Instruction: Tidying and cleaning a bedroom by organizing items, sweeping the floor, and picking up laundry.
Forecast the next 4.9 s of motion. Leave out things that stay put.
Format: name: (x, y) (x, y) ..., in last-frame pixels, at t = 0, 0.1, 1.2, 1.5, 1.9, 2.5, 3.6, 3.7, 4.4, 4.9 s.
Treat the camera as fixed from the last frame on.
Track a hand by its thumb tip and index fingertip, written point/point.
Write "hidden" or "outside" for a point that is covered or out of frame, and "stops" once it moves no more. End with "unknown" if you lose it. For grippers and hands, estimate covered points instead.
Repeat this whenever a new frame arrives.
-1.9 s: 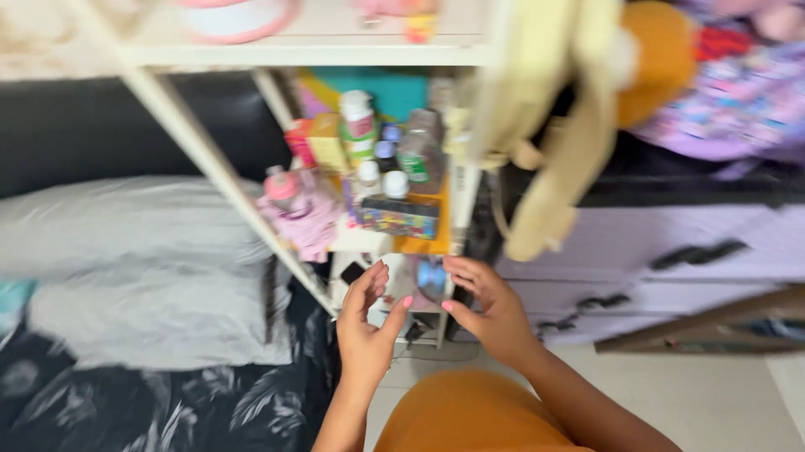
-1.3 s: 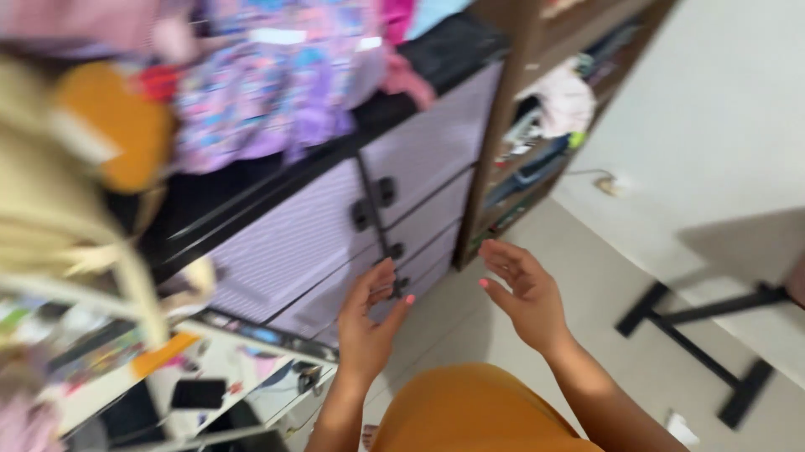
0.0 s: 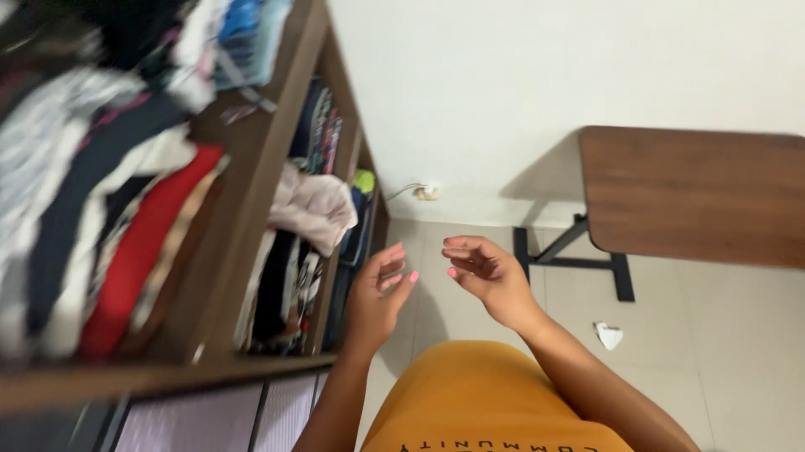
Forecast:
left hand: (413, 278)/(401, 248) (428, 270)/(419, 241) outside/(774, 436) outside outside outside outside outside outside outside
right hand: (460, 274)/(452, 246) (472, 274)/(467, 247) outside outside outside outside outside outside outside outside

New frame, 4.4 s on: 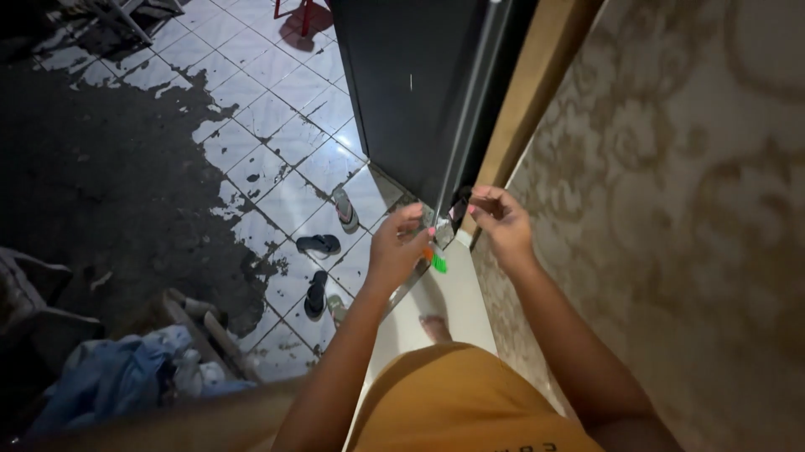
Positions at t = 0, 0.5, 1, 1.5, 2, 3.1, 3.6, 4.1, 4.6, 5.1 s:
broom with grey handle and green-orange bristles: (458, 151) (459, 152) (465, 168) (440, 193) (318, 290) outside outside outside outside outside
left hand: (429, 233)/(419, 208) (460, 160)/(454, 145) (457, 178)/(450, 167) (448, 179)/(436, 168) (317, 274)/(309, 270) outside outside outside unknown
right hand: (475, 209)/(477, 189) (464, 149)/(470, 136) (462, 151)/(472, 135) (437, 190)/(432, 183) (327, 279)/(310, 271) outside outside outside outside outside

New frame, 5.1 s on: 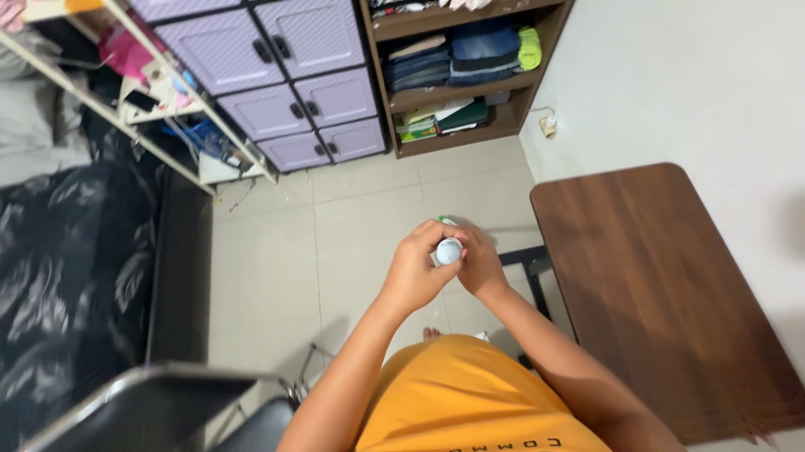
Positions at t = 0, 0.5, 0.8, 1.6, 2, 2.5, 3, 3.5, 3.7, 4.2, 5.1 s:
broom with grey handle and green-orange bristles: (448, 250) (435, 126) (439, 78) (441, 69) (412, 47) outside (454, 64) (448, 70) (455, 57) (487, 113) (449, 33)
left hand: (458, 257)/(462, 240) (425, 139)/(433, 124) (421, 75)/(428, 62) (412, 61)/(413, 53) (378, 26)/(378, 18) outside (429, 56)/(429, 49) (425, 51)/(428, 39) (447, 23)/(454, 12) (465, 107)/(468, 99) outside
right hand: (452, 247)/(451, 233) (431, 143)/(435, 134) (434, 101)/(439, 89) (438, 107)/(442, 91) (403, 79)/(409, 79) (383, 37)/(387, 37) (447, 84)/(455, 80) (434, 92)/(436, 95) (445, 83)/(447, 86) (489, 126)/(484, 125) (438, 55)/(442, 59)

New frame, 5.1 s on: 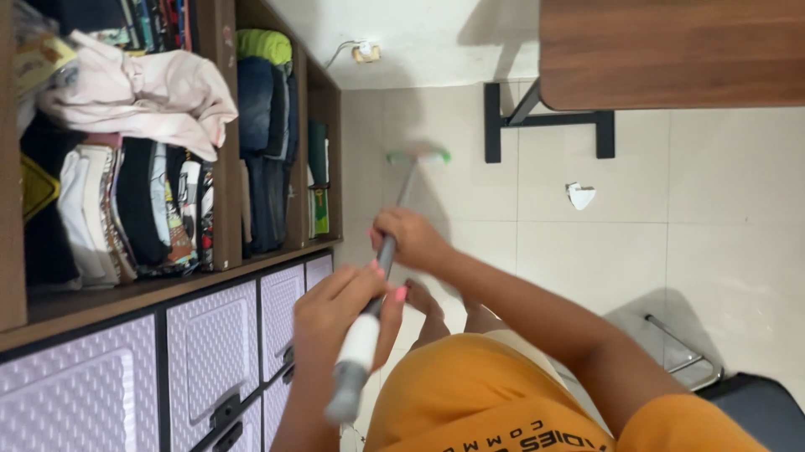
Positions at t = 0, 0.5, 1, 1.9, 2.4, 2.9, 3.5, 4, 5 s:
broom with grey handle and green-orange bristles: (389, 241) (361, 241) (356, 343) (405, 345) (412, 287) (461, 335) (519, 225) (527, 206) (556, 190)
left hand: (396, 291)/(384, 291) (379, 293)/(370, 291) (330, 391)/(319, 392) (391, 400)/(383, 397) (418, 359)/(405, 357) (453, 394)/(438, 392) (530, 282)/(525, 274) (548, 245)/(538, 242) (601, 249)/(580, 234)
right hand: (372, 238)/(380, 235) (363, 251)/(360, 237) (354, 330)/(367, 331) (399, 325)/(409, 330) (401, 274)/(408, 276) (447, 303)/(459, 314) (494, 224)/(501, 228) (499, 195)/(509, 201) (523, 181)/(531, 184)

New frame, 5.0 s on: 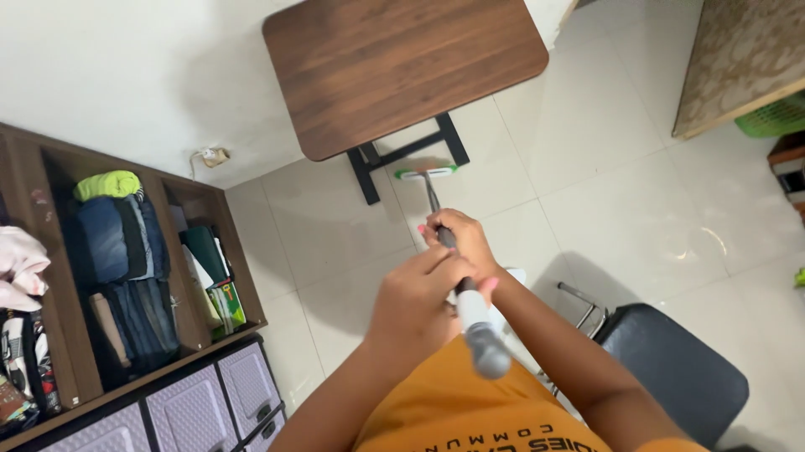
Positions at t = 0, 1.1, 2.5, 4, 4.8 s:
broom with grey handle and green-orange bristles: (444, 236) (547, 156) (605, 105) (526, 128) (510, 127)
brown wooden side table with black legs: (405, 69) (487, 60) (453, 84) (384, 110) (380, 93)
left hand: (487, 285)/(463, 280) (398, 182)/(384, 177) (356, 206)/(357, 211) (305, 235)/(272, 250) (286, 230)/(254, 243)
right hand: (425, 230)/(432, 231) (512, 157)/(514, 160) (580, 127)/(584, 110) (507, 151)/(507, 146) (495, 148)/(495, 144)

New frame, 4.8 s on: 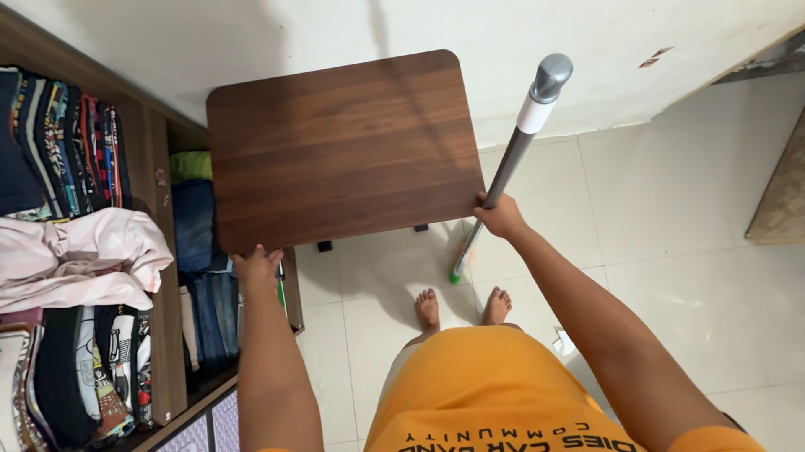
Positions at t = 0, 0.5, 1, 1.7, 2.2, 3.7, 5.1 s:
broom with grey handle and green-orange bristles: (496, 192) (484, 190) (476, 204) (473, 263) (478, 285) (478, 191) (496, 168)
brown wooden side table with black legs: (343, 151) (335, 153) (315, 151) stops
left hand: (260, 247)/(230, 252) (260, 249)/(230, 253) (343, 231)/(333, 218) (500, 341)/(507, 329) (508, 361)/(521, 340) (505, 188)/(499, 167) (513, 174)/(510, 159)
right hand: (476, 211)/(479, 205) (467, 210)/(467, 202) (462, 224)/(458, 203) (456, 257)/(457, 235) (455, 280)/(464, 285) (454, 210)/(456, 189) (477, 185)/(480, 169)

